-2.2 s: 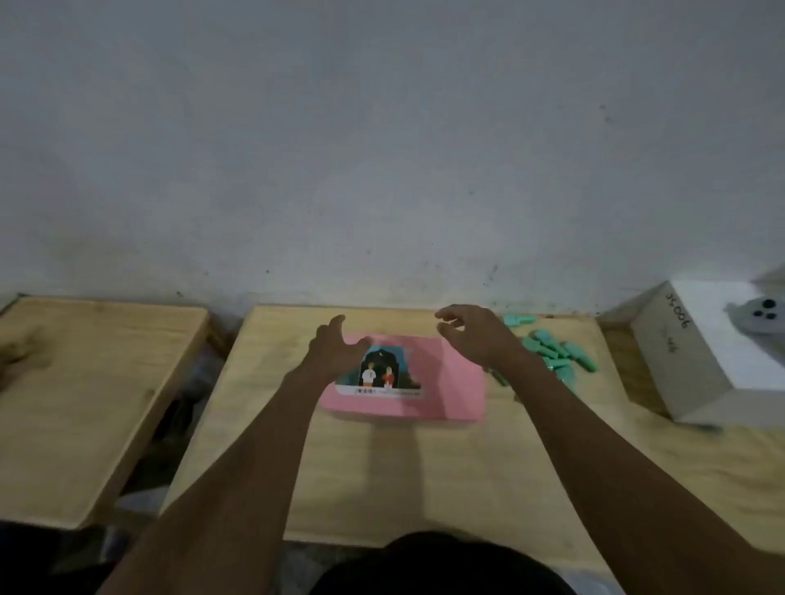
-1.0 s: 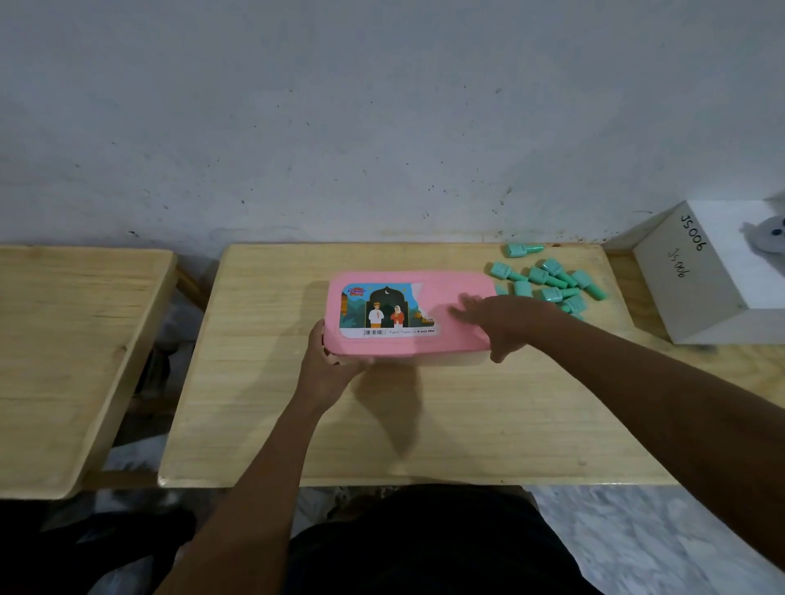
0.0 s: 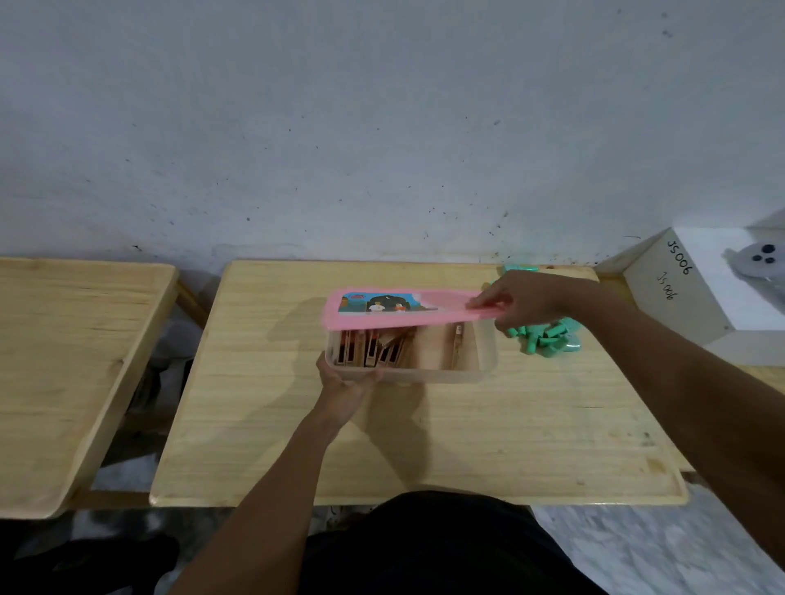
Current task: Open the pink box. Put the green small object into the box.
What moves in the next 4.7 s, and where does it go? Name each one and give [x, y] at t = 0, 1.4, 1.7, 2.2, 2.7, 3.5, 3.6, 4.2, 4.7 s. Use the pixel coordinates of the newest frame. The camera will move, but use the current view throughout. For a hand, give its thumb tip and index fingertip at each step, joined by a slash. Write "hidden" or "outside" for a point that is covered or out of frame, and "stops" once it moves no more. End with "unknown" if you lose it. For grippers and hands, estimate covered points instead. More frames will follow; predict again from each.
pink box lid with picture label: [415, 308] [285, 353] [283, 360] [290, 358] stops
small green bottle: [551, 341] [551, 341] [551, 341] [551, 341] [551, 341] [551, 341] [551, 341] [560, 340] [568, 340]
left hand: [382, 368]/[334, 345] [242, 346]/[244, 347] [239, 348]/[242, 354] [297, 363]/[253, 352] [333, 323]/[331, 321] [335, 316]/[328, 307] [354, 305]/[348, 297] [515, 326]/[518, 314] [510, 313]/[509, 317]
right hand: [496, 321]/[464, 304] [449, 340]/[471, 310] [461, 335]/[480, 312] [457, 334]/[475, 311] [434, 348]/[449, 330] [437, 334]/[430, 324] [469, 332]/[462, 321] [580, 361]/[582, 341] [562, 340]/[563, 334]

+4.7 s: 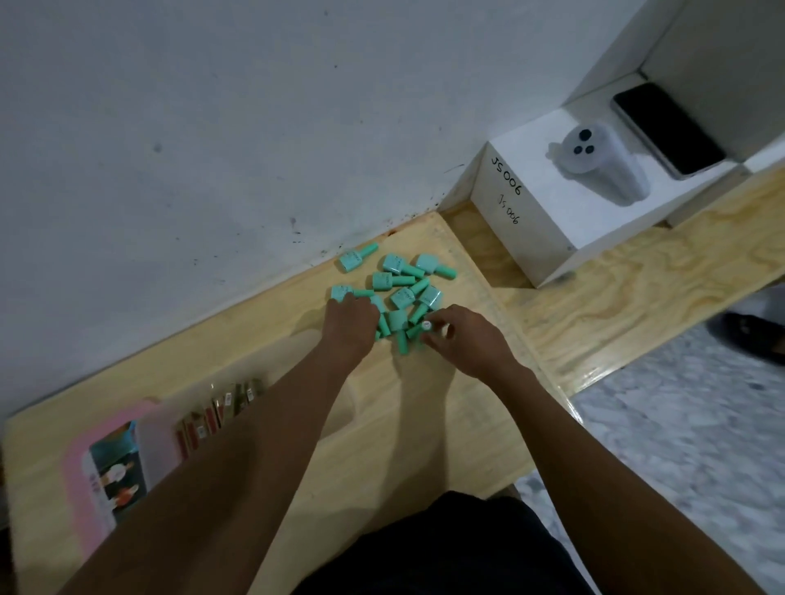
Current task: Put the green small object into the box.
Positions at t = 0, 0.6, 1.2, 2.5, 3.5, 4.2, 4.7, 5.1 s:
small green bottle: hidden [325, 336] [236, 407] [277, 370] [289, 354] [293, 354] stops
small green bottle: [428, 326] [414, 320] [320, 368] [314, 355] [313, 352] [316, 346] stops
small green bottle: [435, 320] [435, 320] [435, 320] [435, 320] [435, 320] [435, 320] [429, 330] [450, 324]
left hand: [361, 320]/[366, 319] [318, 316]/[332, 317] [238, 386]/[224, 387] [286, 363]/[274, 381] [298, 353]/[290, 351] [322, 348]/[309, 356] [390, 343]/[403, 321] [395, 348]/[408, 334]
right hand: [422, 332]/[424, 318] [420, 317]/[404, 312] [334, 347]/[324, 333] [332, 353]/[316, 343] [324, 344]/[317, 337] [452, 333]/[448, 318] [434, 336]/[426, 316] [442, 336]/[449, 324]

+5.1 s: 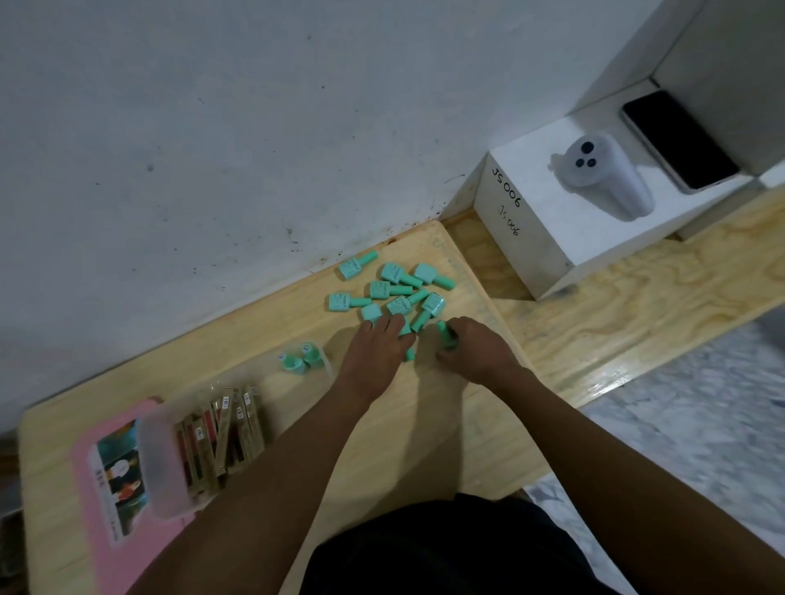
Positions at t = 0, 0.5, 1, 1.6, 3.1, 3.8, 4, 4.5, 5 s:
small green bottle: [407, 340] hidden hidden [376, 339] [294, 368] stops
small green bottle: [446, 335] [454, 336] [445, 341] [418, 340] [310, 369] stops
small green bottle: [406, 303] [406, 303] [406, 303] [406, 303] [406, 303] [406, 303] [406, 303] [415, 299] [355, 305]
small green bottle: [428, 310] [428, 310] [428, 310] [428, 310] [428, 310] [428, 310] [428, 310] [427, 313] [395, 320]
left hand: [389, 358]/[402, 345] [397, 362]/[406, 343] [366, 382]/[359, 369] [370, 348]/[361, 339] [289, 379]/[292, 366] [353, 339]/[353, 329] [394, 312]/[390, 294] [410, 306]/[409, 297] [355, 299]/[357, 298]
right hand: [436, 348]/[444, 335] [443, 331]/[445, 332] [436, 334]/[437, 331] [416, 332]/[418, 321] [313, 371]/[315, 354] [426, 335]/[424, 322] [446, 330]/[433, 314] [430, 315]/[423, 302] [394, 311]/[398, 321]

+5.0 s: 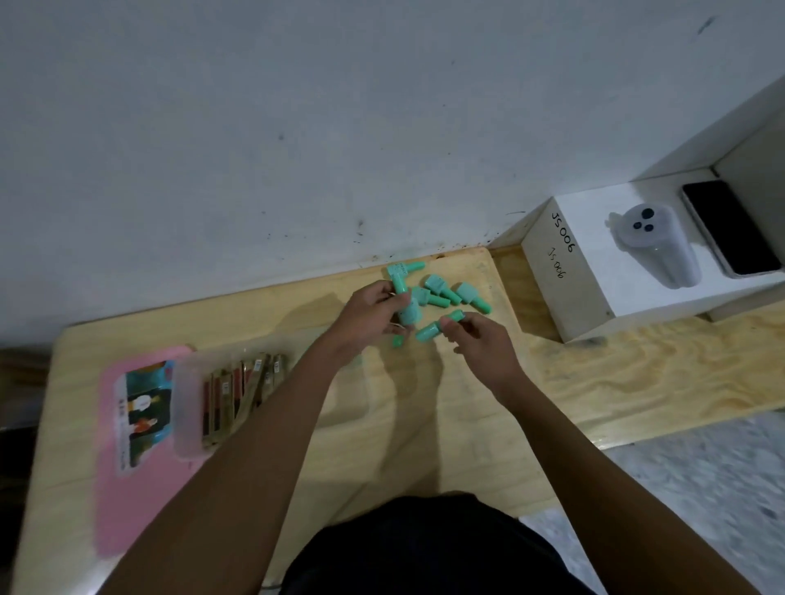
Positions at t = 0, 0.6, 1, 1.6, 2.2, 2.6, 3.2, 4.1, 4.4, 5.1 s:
small green bottle: [406, 303] [311, 358] [323, 367] [330, 369] hidden hidden [329, 368] stops
small green bottle: [438, 326] [350, 355] [351, 361] [346, 361] hidden hidden [350, 363] stops
small green bottle: [388, 300] [388, 300] [388, 300] [388, 300] [388, 300] [388, 300] [379, 278] [309, 366] [323, 384] [328, 384]
small green bottle: [399, 337] [399, 337] [399, 337] [399, 337] [399, 337] [399, 337] [408, 312] [341, 377] stops
left hand: [409, 298]/[410, 297] [311, 360]/[306, 355] [329, 375]/[327, 363] [332, 376]/[333, 364] [343, 353]/[336, 349] [387, 308]/[392, 286] [389, 287]/[379, 279] [317, 374]/[317, 362] [331, 396]/[332, 391] [332, 392]/[337, 374]
right hand: [441, 317]/[441, 328] [344, 363]/[360, 354] [349, 372]/[364, 361] [351, 371]/[364, 358] [414, 351]/[419, 344] [420, 343]/[424, 339] [406, 322]/[416, 319] [347, 377]/[355, 369] [355, 381]/[361, 368] [354, 380]/[355, 362]

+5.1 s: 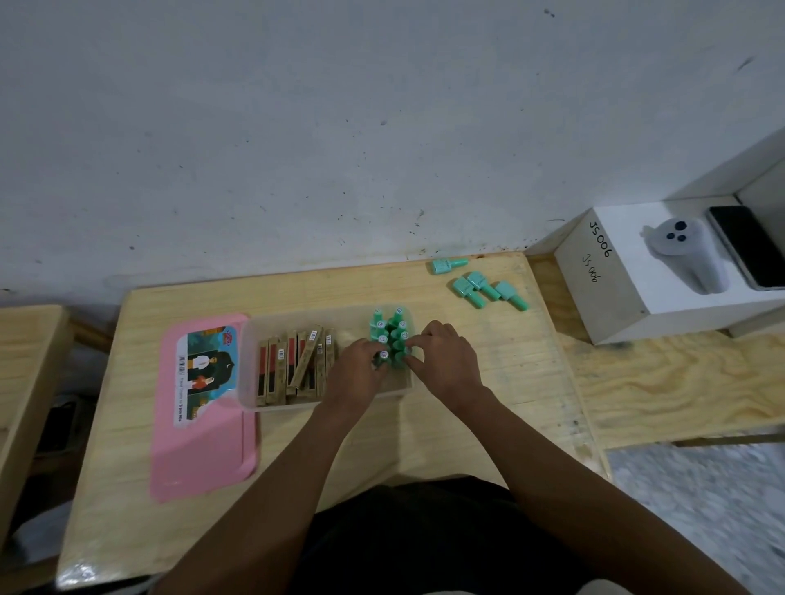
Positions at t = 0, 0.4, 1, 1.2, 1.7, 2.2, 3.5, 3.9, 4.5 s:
small green bottle: [467, 292] [467, 292] [467, 292] [467, 292] [473, 293] [468, 286] [373, 362] [379, 369] [384, 367]
small green bottle: [482, 285] [482, 285] [482, 285] [482, 285] [483, 284] [496, 300] [400, 363] stops
left hand: [384, 363]/[388, 348] [388, 359]/[386, 341] [476, 311]/[470, 292] [476, 304]/[473, 274] [470, 292]/[467, 275] [472, 292]/[463, 287] [383, 372]/[380, 368] [384, 378]/[385, 376] [387, 377]/[383, 365]
right hand: [406, 353]/[406, 338] [407, 354]/[407, 337] [512, 327]/[510, 324] [511, 303]/[510, 297] [486, 291]/[496, 296] [505, 297]/[509, 303] [413, 358]/[413, 357] [411, 358]/[412, 355] [408, 360]/[407, 348]

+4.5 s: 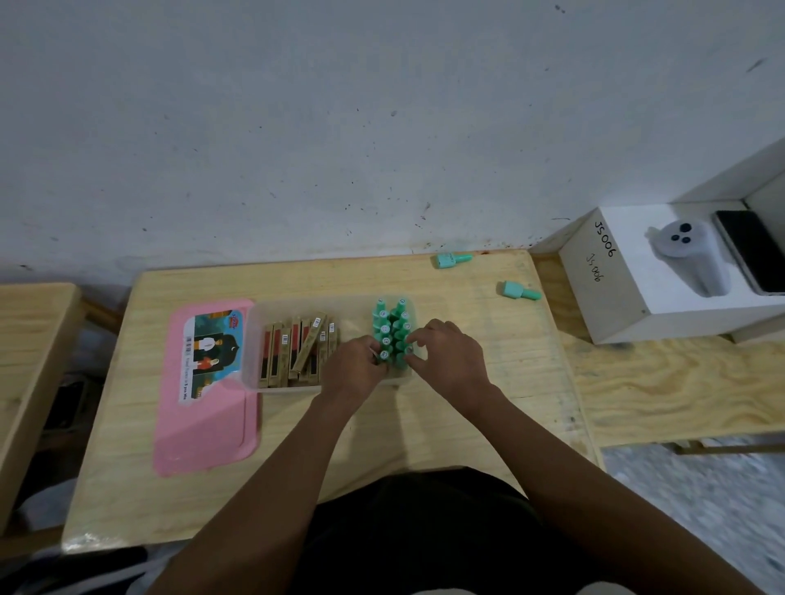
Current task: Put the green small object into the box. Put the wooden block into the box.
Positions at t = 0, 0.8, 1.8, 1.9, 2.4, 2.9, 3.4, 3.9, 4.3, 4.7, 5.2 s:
small green bottle: [451, 260] [451, 260] [465, 255] [462, 264] [410, 290] [377, 346] [378, 359] [383, 365] [387, 366] stops
small green bottle: [519, 291] [519, 291] [516, 285] [509, 287] [458, 303] [407, 358] [403, 359] [404, 363] [402, 364] [403, 364] [405, 371]
left hand: [387, 366]/[384, 354] [475, 269]/[464, 254] [469, 256]/[463, 253] [468, 253]/[461, 251] [421, 274]/[407, 273] [384, 339]/[369, 337] [385, 358]/[372, 369] [390, 368]/[383, 375] [400, 366]/[385, 374] [399, 367]/[385, 367] [339, 355]/[335, 356]
right hand: [407, 349]/[407, 338] [533, 311]/[538, 295] [529, 289]/[522, 291] [527, 285]/[520, 286] [484, 277]/[474, 299] [410, 348]/[418, 353] [404, 359]/[419, 359] [408, 357]/[420, 350] [405, 356]/[418, 351] [408, 358]/[412, 349] [412, 353]/[407, 346]

